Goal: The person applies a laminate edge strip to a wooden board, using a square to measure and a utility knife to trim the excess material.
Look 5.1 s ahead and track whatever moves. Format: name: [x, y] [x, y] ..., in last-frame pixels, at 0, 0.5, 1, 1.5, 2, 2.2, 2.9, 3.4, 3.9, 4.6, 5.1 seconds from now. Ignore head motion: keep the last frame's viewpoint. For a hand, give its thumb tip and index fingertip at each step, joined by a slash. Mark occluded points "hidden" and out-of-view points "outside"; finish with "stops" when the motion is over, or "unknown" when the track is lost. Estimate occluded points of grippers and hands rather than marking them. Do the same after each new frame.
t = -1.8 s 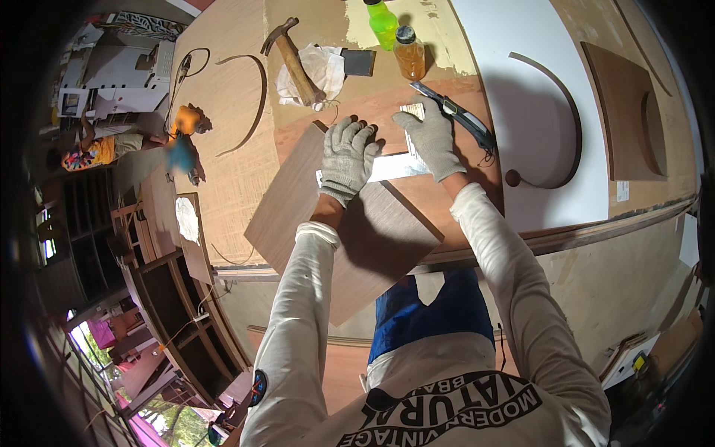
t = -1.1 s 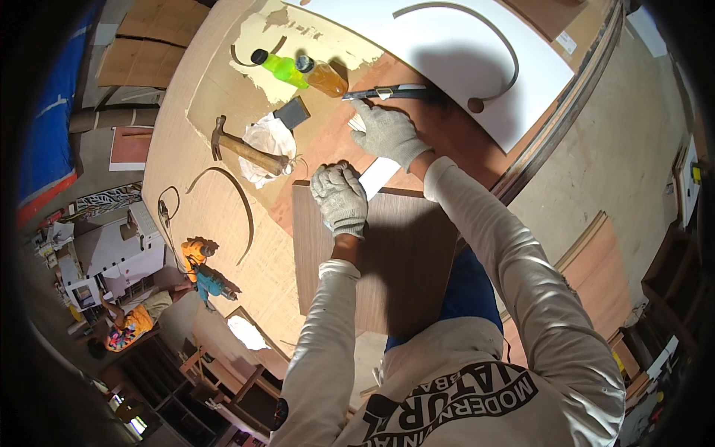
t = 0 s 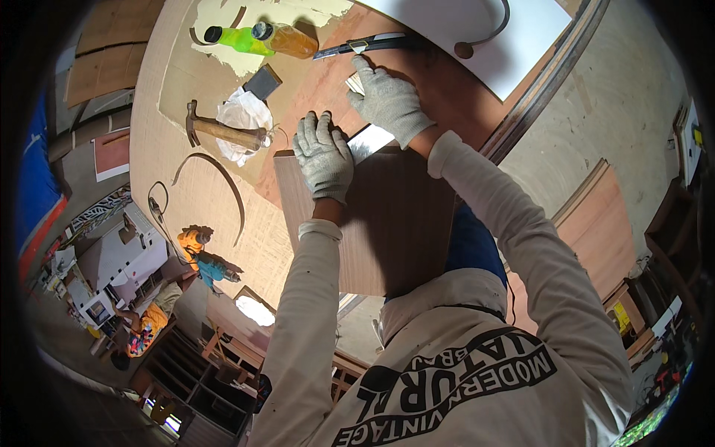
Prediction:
brown laminated wooden board: [369, 221] [364, 215] [364, 218] [363, 217] [361, 217] [363, 215] [368, 211] [364, 211] [365, 208] stops
metal try square: [371, 141] [359, 134] [364, 136] [365, 141] [368, 136] [371, 131] [379, 135] [366, 125] [374, 128] [377, 135] [383, 124]
left hand: [338, 134]/[326, 116] [327, 131]/[316, 113] [332, 136]/[324, 114] [333, 137]/[327, 113] [335, 131]/[330, 108] [339, 129]/[340, 112] [349, 132]/[351, 128] [346, 124]/[348, 112] [360, 120]/[351, 120] [364, 124]/[355, 124] [367, 111]/[360, 118]
right hand: [354, 95]/[362, 62] [339, 87]/[347, 55] [344, 88]/[352, 69] [352, 94]/[352, 72] [357, 86]/[361, 67] [359, 80]/[361, 60] [370, 85]/[373, 74] [344, 80]/[345, 65] [353, 85]/[351, 69] [363, 91]/[360, 66] [367, 77]/[362, 63]

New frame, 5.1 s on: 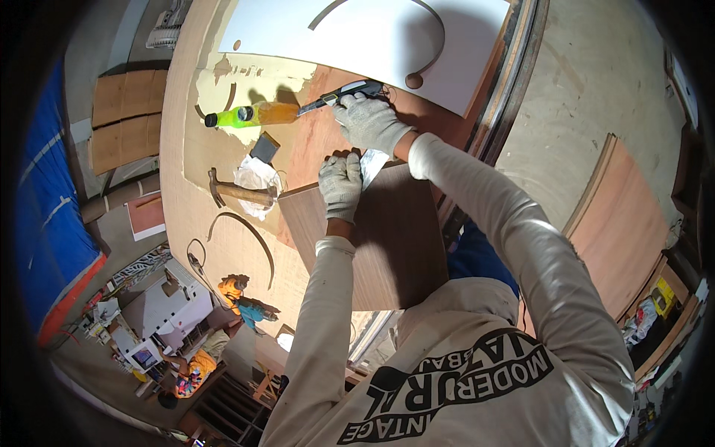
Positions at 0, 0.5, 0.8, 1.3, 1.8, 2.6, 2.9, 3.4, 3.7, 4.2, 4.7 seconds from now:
left hand: [355, 155]/[352, 162] [355, 151]/[347, 163] [357, 151]/[348, 159] [357, 151]/[350, 160] [363, 147]/[355, 153] [362, 144]/[353, 155] [363, 144]/[354, 154] [362, 144]/[356, 155] [361, 140]/[354, 148] [367, 139]/[360, 153] [366, 144]/[362, 151]
right hand: [347, 125]/[341, 113] [340, 124]/[338, 115] [342, 127]/[337, 113] [348, 127]/[343, 106] [350, 123]/[347, 109] [350, 120]/[349, 109] [351, 122]/[350, 107] [357, 119]/[359, 108] [348, 112]/[345, 101] [352, 118]/[351, 111] [394, 120]/[389, 108]

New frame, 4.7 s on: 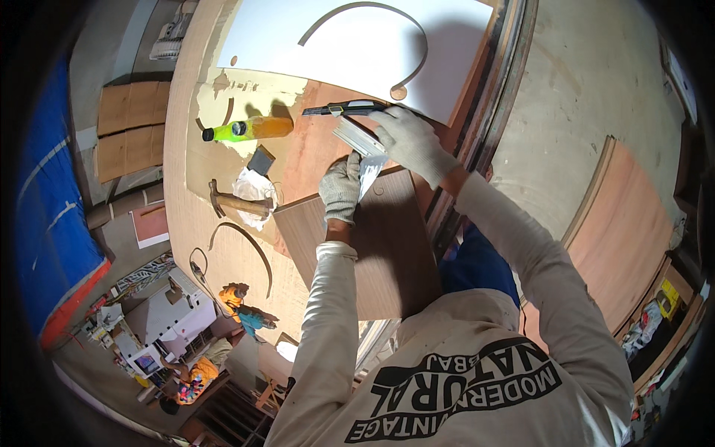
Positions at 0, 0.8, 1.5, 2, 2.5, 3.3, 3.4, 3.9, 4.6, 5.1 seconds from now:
brown laminated wooden board: [362, 244] [370, 276] [369, 270] stops
metal try square: [370, 165] [354, 195] [354, 199] [357, 198] [360, 202] [357, 205] [357, 202] [358, 202] [357, 195] [362, 196]
left hand: [357, 155]/[353, 163] [339, 182]/[342, 189] [337, 189]/[337, 200] [339, 191]/[333, 199] [343, 197]/[338, 204] [339, 197]/[337, 204] [339, 195]/[336, 202] [342, 192]/[339, 201] stops
right hand: [380, 132]/[376, 120] [427, 252]/[421, 221] [324, 183]/[316, 162] [322, 182]/[310, 162] [327, 183]/[318, 170] [320, 184]/[315, 173] [322, 183]/[317, 171] [327, 178]/[320, 164] [317, 177]/[315, 166] [327, 175]/[322, 163]

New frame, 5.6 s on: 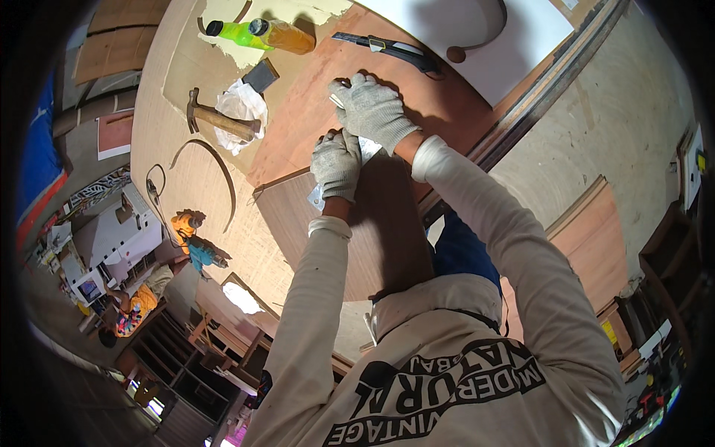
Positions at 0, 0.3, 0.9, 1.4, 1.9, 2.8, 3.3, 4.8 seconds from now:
metal try square: [368, 149] [371, 149] [375, 140] [377, 144] [382, 140] [382, 146] [387, 135] [393, 137]
left hand: [351, 132]/[343, 139] [353, 132]/[346, 141] [355, 129]/[349, 139] [358, 127]/[351, 136] [361, 126]/[354, 136] [365, 128]/[356, 135] [370, 123]/[362, 129] [376, 148]/[368, 137]
right hand: [344, 111]/[344, 93] [349, 109]/[349, 90] [343, 108]/[340, 93] [353, 102]/[350, 87] [352, 102]/[352, 87] [355, 102]/[356, 88] [352, 95]/[355, 86] [369, 101]/[354, 72]

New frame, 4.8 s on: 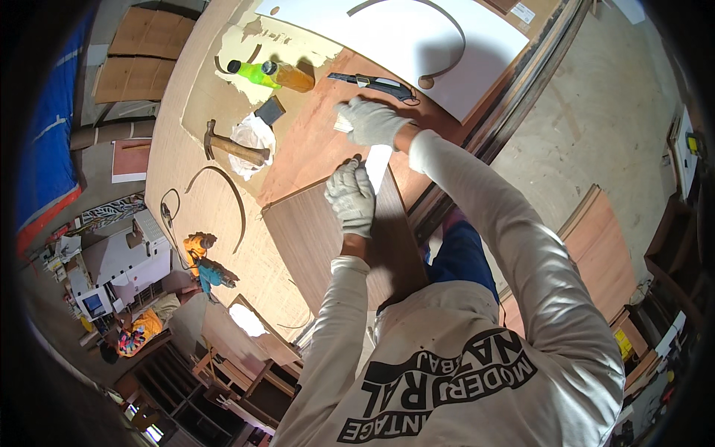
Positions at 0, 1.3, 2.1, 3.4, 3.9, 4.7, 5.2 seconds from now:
brown laminated wooden board: [347, 240] [357, 227] [327, 246] [395, 230] [398, 218] [387, 236] [382, 218]
metal try square: [378, 160] [528, 269] [502, 213] [493, 194] [499, 194] [518, 173] [519, 76]
left hand: [364, 170]/[356, 161] [285, 215]/[275, 217] [256, 241]/[263, 241] [331, 130]/[304, 98] [297, 103]/[286, 81] [275, 99]/[315, 101] [326, 170]/[340, 168]
right hand: [355, 130]/[341, 107] [534, 284]/[533, 293] [443, 200]/[424, 192] [428, 196]/[424, 202] [430, 202]/[430, 213] [459, 193]/[448, 185] [523, 92]/[520, 100]

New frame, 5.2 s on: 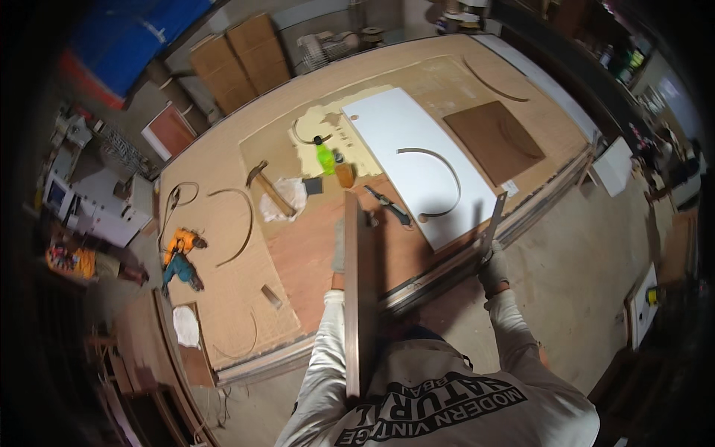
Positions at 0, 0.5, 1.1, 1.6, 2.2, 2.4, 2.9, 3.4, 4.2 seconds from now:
brown laminated wooden board: [361, 291] [354, 292] [347, 308] [351, 312] [371, 281] [375, 280] [359, 301] [365, 280] [384, 351]
metal try square: [492, 229] [513, 220] [449, 211] [454, 212] stops
left hand: [341, 241]/[349, 245] [340, 273]/[346, 277] [335, 293]/[339, 296] [338, 313]/[342, 314] [329, 266]/[329, 268] [320, 259]/[319, 261] [363, 311]/[363, 310] [356, 308]/[366, 296] [372, 397]/[301, 357]
right hand: [490, 240]/[486, 245] [512, 246]/[515, 244] [469, 188]/[473, 182] [473, 188]/[483, 183] [363, 329]/[351, 252] [375, 284]/[362, 235] [356, 282]/[339, 239] [368, 277]/[345, 253] [410, 281]/[391, 287]

